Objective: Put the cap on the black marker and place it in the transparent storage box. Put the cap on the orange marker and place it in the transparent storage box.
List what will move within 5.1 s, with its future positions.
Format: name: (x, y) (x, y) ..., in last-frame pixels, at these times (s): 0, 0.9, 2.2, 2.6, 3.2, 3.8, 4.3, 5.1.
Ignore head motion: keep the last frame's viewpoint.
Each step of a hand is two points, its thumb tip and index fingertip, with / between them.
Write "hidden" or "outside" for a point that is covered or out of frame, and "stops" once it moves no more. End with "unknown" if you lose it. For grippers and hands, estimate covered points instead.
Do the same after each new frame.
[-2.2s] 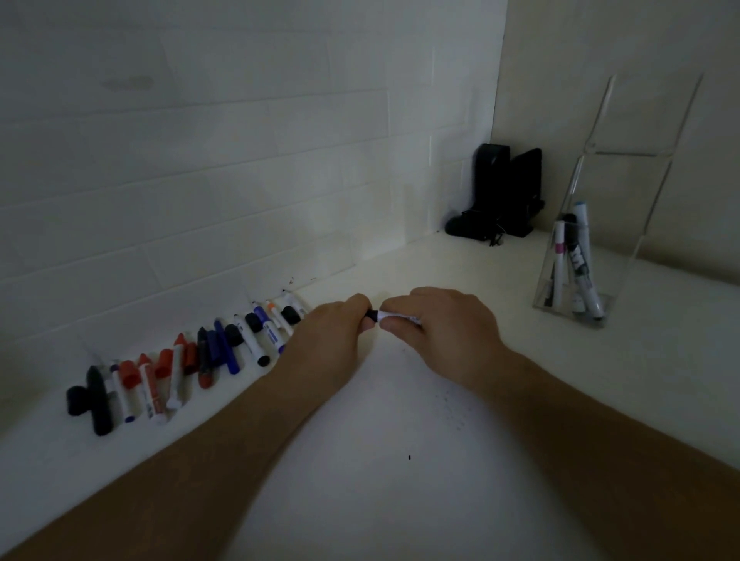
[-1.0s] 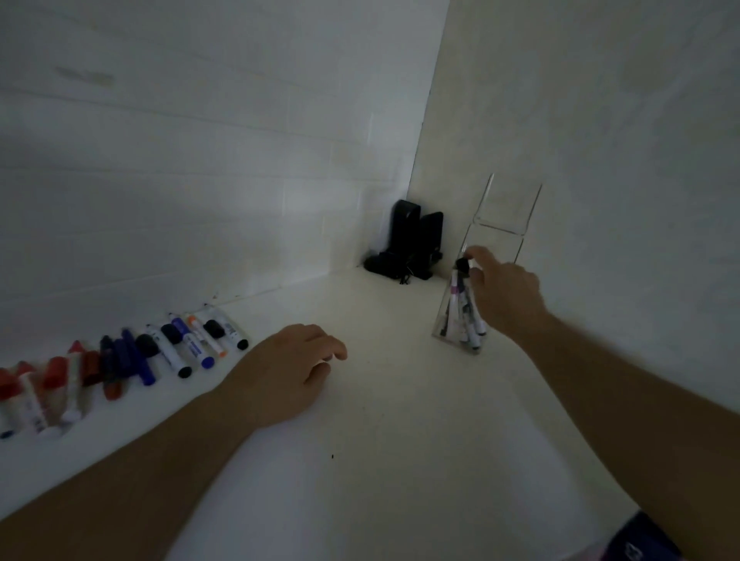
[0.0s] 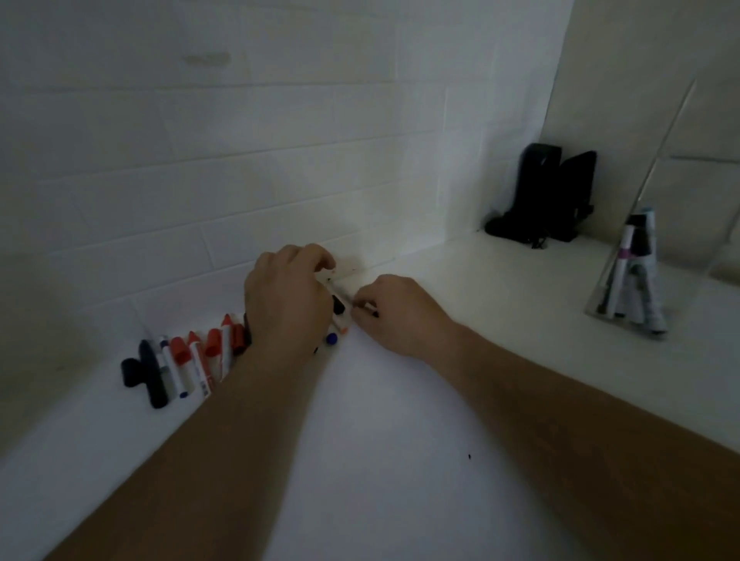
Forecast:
white marker with black ink: (347, 300) (439, 293) (433, 302) (430, 306) (451, 298) (698, 222) (653, 283) (658, 286)
black marker cap: (336, 305) (381, 283) (399, 294) (405, 301) (426, 290) (708, 174) (648, 239) (655, 242)
left hand: (301, 290)/(328, 264) (386, 287)/(397, 269) (390, 280)/(388, 298) (399, 283)/(403, 312) (420, 299)/(412, 276) (471, 361)/(491, 353) (464, 363)/(481, 363) (292, 312)/(311, 295)
right hand: (357, 307)/(360, 313) (439, 298)/(436, 262) (425, 293)/(423, 302) (428, 297)/(432, 310) (441, 295)/(436, 287) (701, 192)/(717, 170) (692, 260)/(661, 217) (342, 329)/(333, 329)

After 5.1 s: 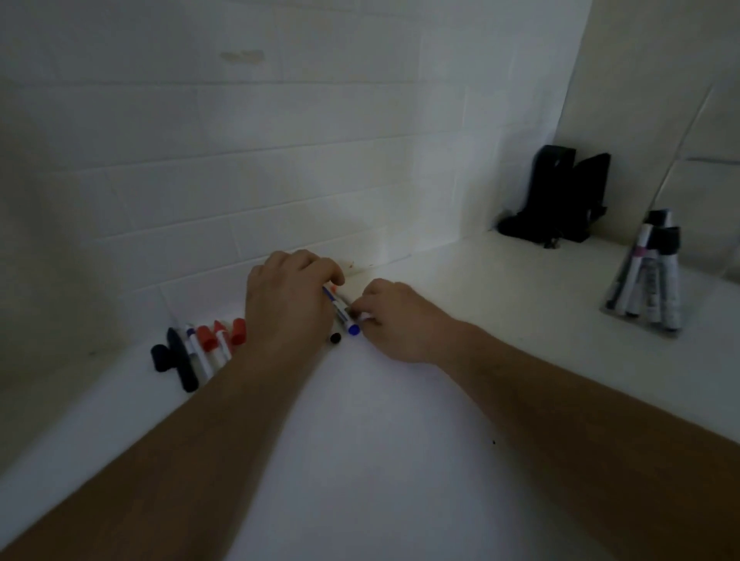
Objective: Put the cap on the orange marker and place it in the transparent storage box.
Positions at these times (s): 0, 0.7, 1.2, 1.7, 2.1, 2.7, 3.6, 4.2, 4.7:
white marker with orange band: (358, 312) (456, 311) (456, 316) (473, 301) (462, 297) (456, 306) (481, 286) (739, 213) (660, 269)
small white marker cap: hidden hidden hidden (424, 289) (418, 294) (431, 304) (459, 283) outside (658, 223)
left hand: (316, 302)/(334, 286) (373, 305)/(371, 289) (360, 301)/(375, 295) (418, 296)/(430, 291) (415, 301)/(425, 287) (434, 302)/(435, 309) (444, 314)/(455, 270) (457, 339)/(478, 334) (455, 342)/(475, 339)
right hand: (363, 320)/(353, 320) (452, 310)/(460, 320) (452, 309)/(469, 326) (486, 307)/(488, 307) (463, 293)/(468, 298) (455, 305)/(451, 305) (481, 283)/(471, 280) (735, 208)/(737, 176) (670, 256)/(669, 219)

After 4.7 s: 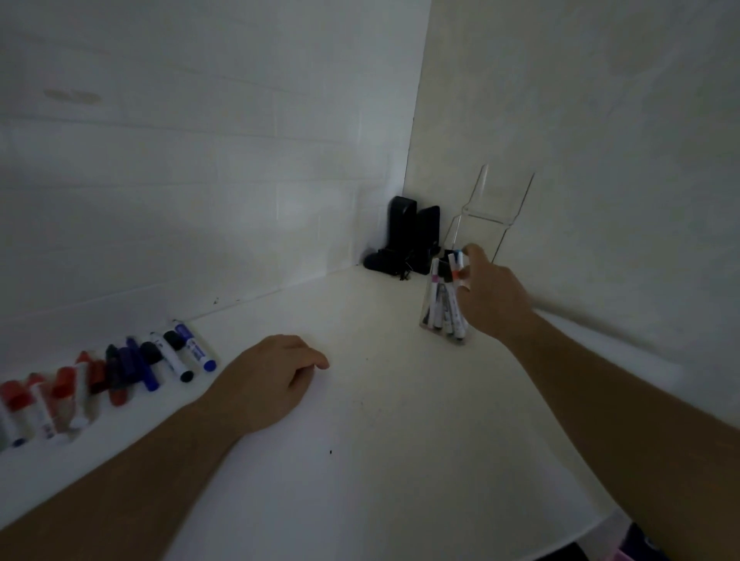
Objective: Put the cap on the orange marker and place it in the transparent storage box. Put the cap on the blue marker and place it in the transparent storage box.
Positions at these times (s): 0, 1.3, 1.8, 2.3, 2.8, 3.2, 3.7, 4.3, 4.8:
blue and white marker: (194, 346) (286, 339) (306, 314) (305, 314) (299, 315) (286, 326) (285, 334) (324, 276) (473, 269)
slim dark marker cap: (173, 340) hidden (237, 321) (232, 319) (244, 314) (259, 326) (268, 334) (312, 254) (471, 231)
left hand: (308, 367)/(327, 363) (178, 344)/(150, 337) (241, 328)/(242, 316) (241, 321)/(237, 313) (246, 319)/(250, 316) (259, 328)/(257, 330) (266, 336)/(261, 340) (316, 365)/(323, 336) (316, 376)/(332, 356)
right hand: (465, 285)/(462, 259) (280, 341)/(301, 340) (311, 322)/(301, 317) (299, 315)/(296, 312) (284, 315)/(286, 306) (280, 327)/(290, 327) (280, 331)/(284, 333) (313, 269)/(311, 263) (469, 244)/(475, 211)

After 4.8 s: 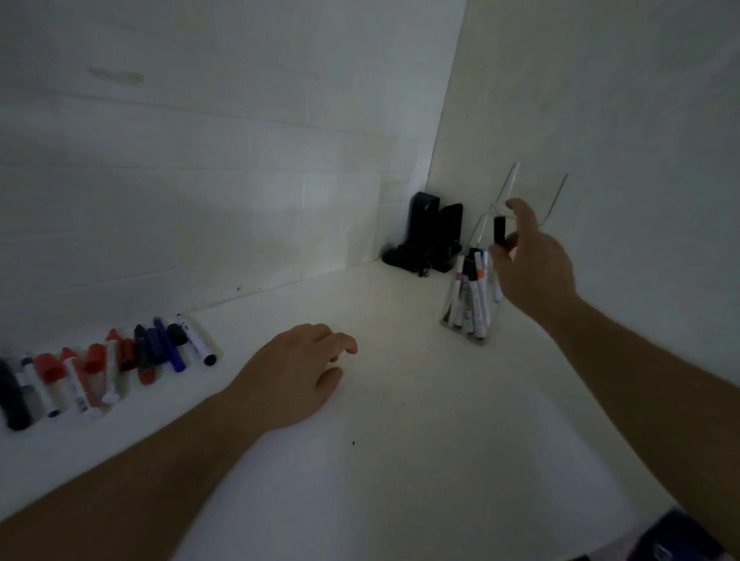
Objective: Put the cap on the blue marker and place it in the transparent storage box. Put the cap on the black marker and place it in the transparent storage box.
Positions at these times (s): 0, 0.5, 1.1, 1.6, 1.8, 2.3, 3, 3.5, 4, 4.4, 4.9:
blue and white marker: (499, 268) (442, 298) (414, 296) (384, 293) stops
slim dark marker cap: (499, 230) (442, 264) (415, 262) (391, 261) (391, 261) (391, 261) (391, 261) (391, 261) (391, 261) (391, 261) hidden
white marker with black ink: (197, 340) (197, 340) (197, 340) (177, 334) (244, 335) (281, 319) (282, 314) (280, 332) (277, 339) (292, 323) (403, 213)
black marker cap: (177, 334) (177, 334) (177, 334) (177, 334) (173, 331) (195, 303) (235, 311) (257, 334) (259, 340) (273, 313) (419, 177)
transparent storage box: (499, 254) (458, 255) (400, 243) stops
left hand: (338, 368)/(355, 349) (334, 364)/(351, 344) (303, 368)/(322, 370) (141, 317)/(155, 305) (179, 329)/(166, 320) (213, 304)/(202, 288) (223, 313)/(242, 311) (249, 335)/(245, 342) (246, 340)/(240, 352) (257, 312)/(257, 283) (280, 352)/(303, 321)
right hand: (497, 243)/(505, 210) (440, 287)/(439, 251) (362, 292)/(356, 243) (195, 344)/(195, 341) (248, 340)/(268, 349) (284, 322)/(290, 306) (290, 321)/(274, 304) (271, 334)/(270, 335) (269, 340)/(271, 346) (290, 316)/(269, 299) (421, 193)/(421, 179)

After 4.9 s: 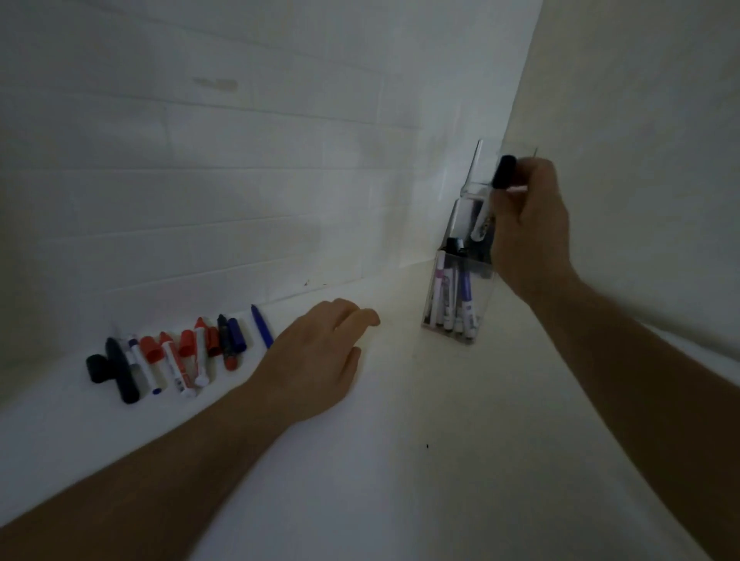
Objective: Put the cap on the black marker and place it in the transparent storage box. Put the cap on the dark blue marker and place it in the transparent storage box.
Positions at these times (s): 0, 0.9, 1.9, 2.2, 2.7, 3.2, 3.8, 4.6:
white marker with black ink: (487, 211) hidden (468, 301) stops
black marker cap: (504, 172) hidden (462, 270) (462, 270) (462, 270) (462, 270) (462, 270) hidden
dark blue marker: (262, 327) hidden (353, 328) (345, 332) (348, 316) (342, 327) (350, 332) (497, 233)
dark blue marker cap: (236, 335) (236, 335) (240, 332) (253, 334) (284, 313) (307, 326) (326, 334) (498, 209)
left hand: (351, 349)/(375, 319) (314, 334)/(330, 326) (252, 342)/(263, 314) (260, 340)/(269, 314) (284, 322)/(295, 314) (301, 332)/(312, 315) (326, 338)/(314, 346) (354, 367)/(373, 360)
right hand: (505, 190)/(507, 175) (424, 300)/(412, 267) (345, 335)/(348, 323) (338, 339)/(338, 322) (345, 316)/(334, 308) (337, 328)/(330, 318) (331, 336)/(335, 331) (493, 232)/(495, 216)

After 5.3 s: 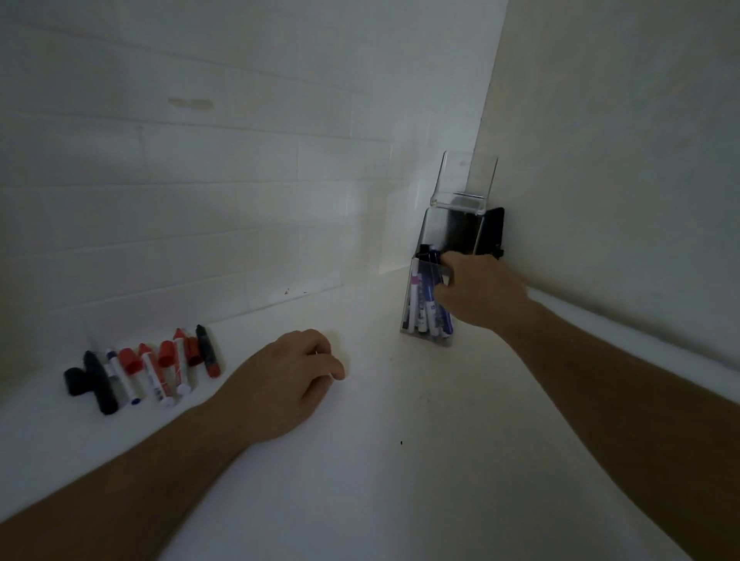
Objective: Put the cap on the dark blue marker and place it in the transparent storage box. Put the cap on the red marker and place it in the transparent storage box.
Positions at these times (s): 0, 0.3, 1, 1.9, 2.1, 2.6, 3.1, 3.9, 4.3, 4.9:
dark blue marker cap: (442, 253) (434, 267) (434, 267) (434, 267) (434, 267) (434, 267) (434, 267) (434, 267) (434, 267) hidden
black-barrelled red marker: (207, 350) (207, 350) (210, 344) (332, 316) (331, 316) (322, 330) (321, 335) (338, 327) (441, 228) (445, 304)
red marker cap: (193, 350) (193, 350) (193, 350) (256, 315) (252, 326) (272, 329) (290, 334) (309, 325) (442, 192) (448, 274)
left hand: (326, 374)/(340, 374) (324, 373)/(337, 373) (176, 326)/(192, 324) (266, 319)/(263, 310) (255, 335)/(274, 323) (263, 336)/(281, 318) (288, 337)/(300, 329) (297, 339)/(304, 307) (315, 361)/(337, 310) (315, 370)/(335, 371)
right hand: (440, 283)/(441, 266) (443, 276)/(449, 244) (210, 357)/(225, 361) (332, 324)/(321, 303) (335, 326)/(320, 311) (313, 331)/(304, 324) (307, 335)/(305, 337) (325, 325)/(320, 323) (439, 210)/(444, 201) (442, 289)/(449, 253)

